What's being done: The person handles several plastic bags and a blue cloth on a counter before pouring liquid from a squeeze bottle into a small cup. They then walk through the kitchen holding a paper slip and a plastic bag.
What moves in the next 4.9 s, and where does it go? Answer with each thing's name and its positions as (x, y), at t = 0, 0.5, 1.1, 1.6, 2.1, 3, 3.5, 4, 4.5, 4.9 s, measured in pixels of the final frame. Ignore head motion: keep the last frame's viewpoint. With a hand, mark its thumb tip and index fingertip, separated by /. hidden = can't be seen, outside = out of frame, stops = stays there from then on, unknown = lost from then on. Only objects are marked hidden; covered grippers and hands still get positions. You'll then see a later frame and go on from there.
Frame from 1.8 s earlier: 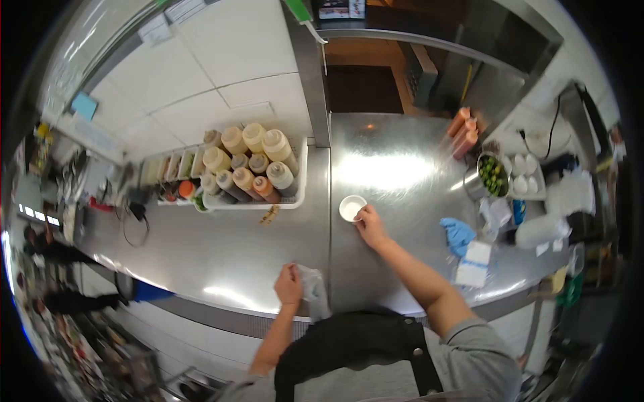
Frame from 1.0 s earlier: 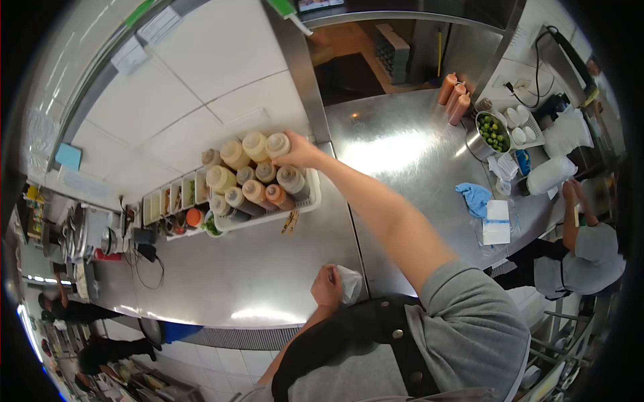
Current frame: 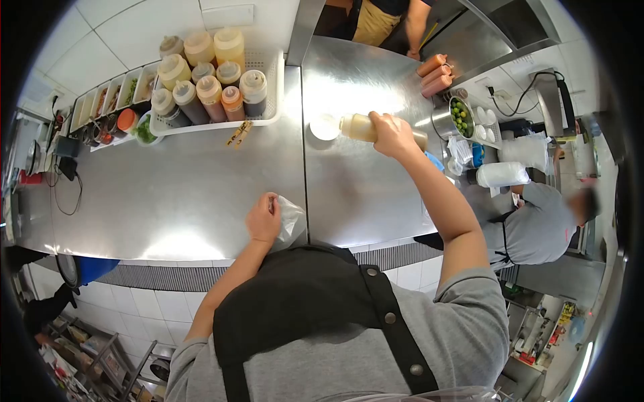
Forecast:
small white cup: (325, 128) (325, 128) (325, 128) (325, 128) (325, 128) (322, 127) (293, 89) stops
squeeze bottle of brown sauce: (380, 132) (386, 118) (391, 117) (388, 127) (357, 105) (255, 57) stops
clear plastic bag with blue print: (289, 221) (285, 222) (284, 222) (284, 223) (282, 223) (286, 217) (293, 216) (299, 228) (377, 207) (515, 224)
left hand: (276, 200)/(275, 198) (274, 201)/(273, 199) (274, 202)/(273, 200) (274, 202)/(273, 200) (274, 202)/(273, 201) (277, 200)/(275, 198) (277, 199)/(276, 197) (276, 201)/(275, 197) (338, 174)/(335, 166) (484, 207)/(485, 204)
right hand: (381, 139)/(376, 121) (375, 122)/(372, 117) (376, 119)/(374, 113) (381, 130)/(377, 123) (345, 117)/(352, 96) (323, 144)/(324, 107) (291, 102)/(302, 70) (340, 133)/(366, 115) (425, 166)/(431, 162) (496, 197)/(487, 200)

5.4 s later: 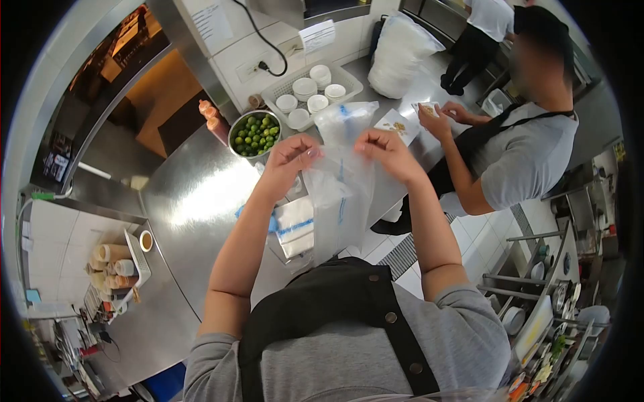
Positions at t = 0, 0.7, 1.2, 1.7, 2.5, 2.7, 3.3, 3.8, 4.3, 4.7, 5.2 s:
clear plastic bag with blue print: (339, 201) (348, 125) (344, 129) (325, 147) (317, 147) stops
clear plastic bag with blue print: hidden hidden hidden hidden (293, 224) (293, 221) (294, 204) (241, 217) (233, 223) (236, 237) (275, 236)
blue cloth: (245, 212) (245, 212) (245, 212) (245, 212) (257, 213) (258, 213) (251, 207) stops
left hand: (315, 150)/(320, 151) (325, 127)/(330, 126) (325, 145)/(328, 139) (309, 161)/(313, 161) (262, 223)/(258, 209) (261, 222)/(253, 207) (293, 210)/(277, 186) (191, 226)/(195, 218) (174, 232)/(181, 225) (150, 245)/(155, 237) (272, 234)/(261, 198)
right hand: (359, 146)/(361, 151) (359, 128)/(355, 126) (356, 139)/(354, 140) (338, 153)/(333, 156) (300, 232)/(300, 228) (305, 227)/(307, 224) (289, 225)/(287, 209) (281, 216)/(283, 221) (277, 213)/(275, 216) (292, 201)/(288, 206) (292, 211)/(274, 199)

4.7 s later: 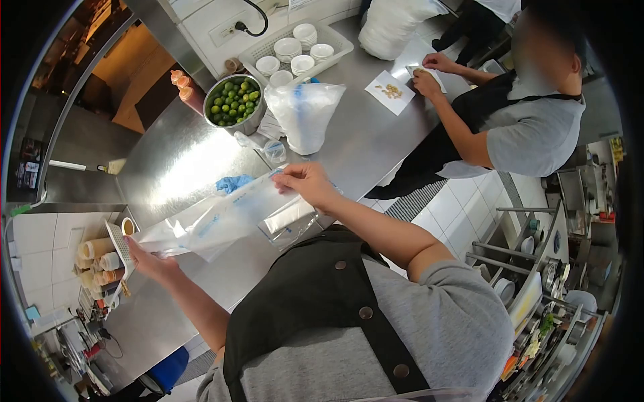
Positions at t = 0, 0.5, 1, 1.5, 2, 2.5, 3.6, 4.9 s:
clear plastic bag with blue print: (216, 221) (259, 221) (230, 177) (226, 187) (261, 233) (260, 229) (302, 145) (258, 191)
left hand: (126, 240)/(131, 231) (255, 219)/(240, 178) (191, 183)/(199, 180) (196, 199)/(190, 201) (251, 209)/(250, 217) (244, 200)/(247, 204) (276, 106)/(279, 104) (193, 157)/(220, 157)
right hand: (277, 175)/(272, 181) (277, 189)/(255, 177) (295, 156)/(279, 157) (270, 180)/(270, 179) (259, 222)/(264, 219) (258, 217)/(253, 201) (338, 88)/(340, 89) (335, 157)/(337, 147)

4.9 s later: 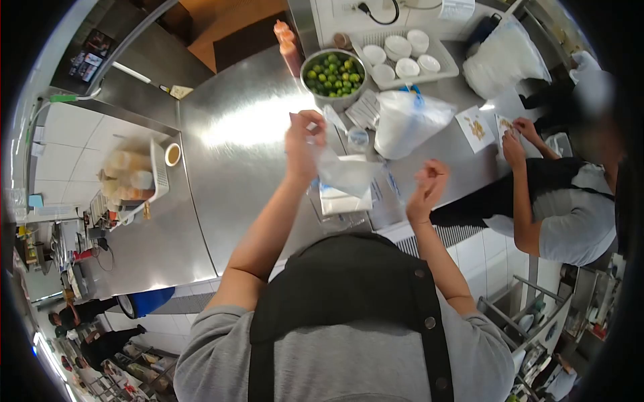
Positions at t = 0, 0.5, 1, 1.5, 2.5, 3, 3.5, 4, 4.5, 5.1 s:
clear plastic bag with blue print: (344, 173) (307, 151) (329, 172) (359, 191) (355, 192) (354, 205) (385, 209) (422, 217) (415, 160) (402, 123)
left hand: (291, 112)/(318, 124) (204, 139)/(233, 129) (291, 142)/(285, 125) (321, 156)/(321, 166) (334, 162)/(326, 144) (344, 172)/(351, 163) (376, 235)/(383, 233) (387, 175)/(387, 175) (397, 96)/(399, 98) (378, 128)/(375, 119)
right hand: (422, 171)/(426, 163) (351, 161)/(346, 153) (362, 172)/(360, 170) (374, 200)/(363, 192) (364, 174)/(366, 169) (363, 179)/(367, 176) (381, 178)/(381, 174) (433, 179)/(436, 181) (440, 105)/(440, 106) (411, 128)/(410, 124)

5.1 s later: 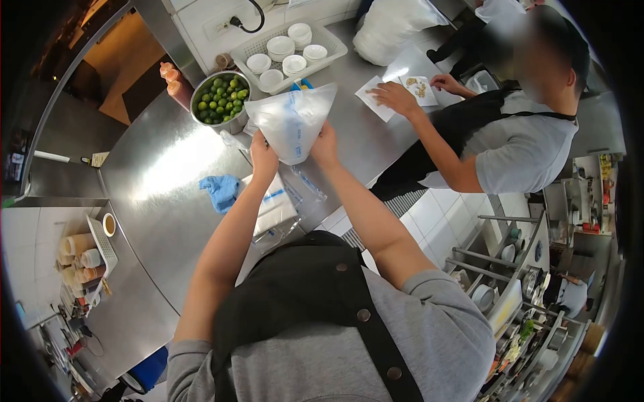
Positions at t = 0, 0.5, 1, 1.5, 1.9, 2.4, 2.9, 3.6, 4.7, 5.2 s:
clear plastic bag with blue print: hidden hidden hidden hidden hidden (259, 200) (267, 205) (253, 221) (253, 217) (248, 211)
left hand: (274, 135)/(270, 128) (269, 139)/(266, 139) (175, 398)/(128, 389) outside outside (256, 211)/(218, 184) (265, 200)/(243, 175) (249, 199)/(245, 196) (242, 211)/(238, 207) (141, 205)/(143, 203)
right hand: (305, 124)/(303, 120) (309, 131)/(308, 128) (235, 201)/(231, 188) (235, 199)/(238, 188) (270, 210)/(268, 201) (285, 189)/(285, 188) (276, 176)/(264, 186) (257, 191)/(261, 182) (272, 192)/(270, 183) (289, 185)/(293, 181)

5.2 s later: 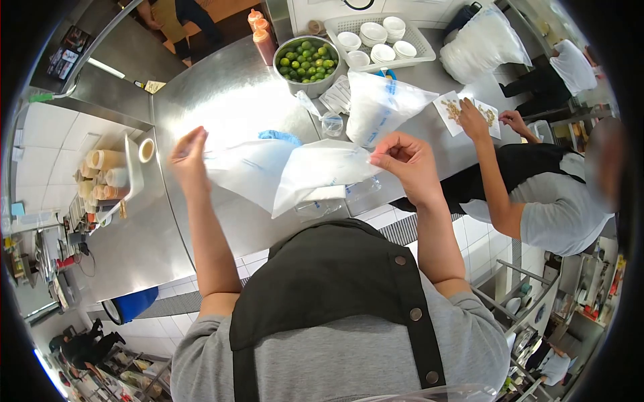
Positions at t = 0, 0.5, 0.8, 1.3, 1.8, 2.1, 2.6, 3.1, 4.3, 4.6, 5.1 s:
clear plastic bag with blue print: (322, 171) (339, 162) (363, 158) (382, 180) (386, 140) (380, 129) (363, 113) (360, 110) (356, 114) (354, 114) (363, 110)
clear plastic bag with blue print: (247, 169) (284, 145) (304, 154) (321, 152) (337, 150) (346, 150) (339, 165) (345, 163) (365, 183) (363, 186) (318, 211)
upright stack of opened plastic bags: (380, 110) (380, 110) (380, 110) (380, 110) (380, 110) (378, 110) (359, 118) (357, 116) (351, 119) (349, 118) (358, 116)
left hand: (200, 132)/(203, 131) (345, 171)/(349, 162) (350, 184)/(362, 179) (361, 160)/(353, 155) (366, 97)/(369, 100) (368, 76)/(368, 83) (345, 115)/(345, 106) (356, 115)/(356, 106) (339, 134)/(333, 129) (341, 137)/(334, 131) (301, 161)/(299, 157)
right hand: (372, 158)/(377, 156) (361, 168)/(370, 161) (389, 142)/(395, 140) (392, 157)/(404, 160) (423, 99)/(426, 99) (399, 98)/(399, 95) (386, 114)/(386, 111) (375, 113)/(375, 116) (375, 143)/(378, 125) (366, 150)/(372, 128) (355, 152)/(386, 122)

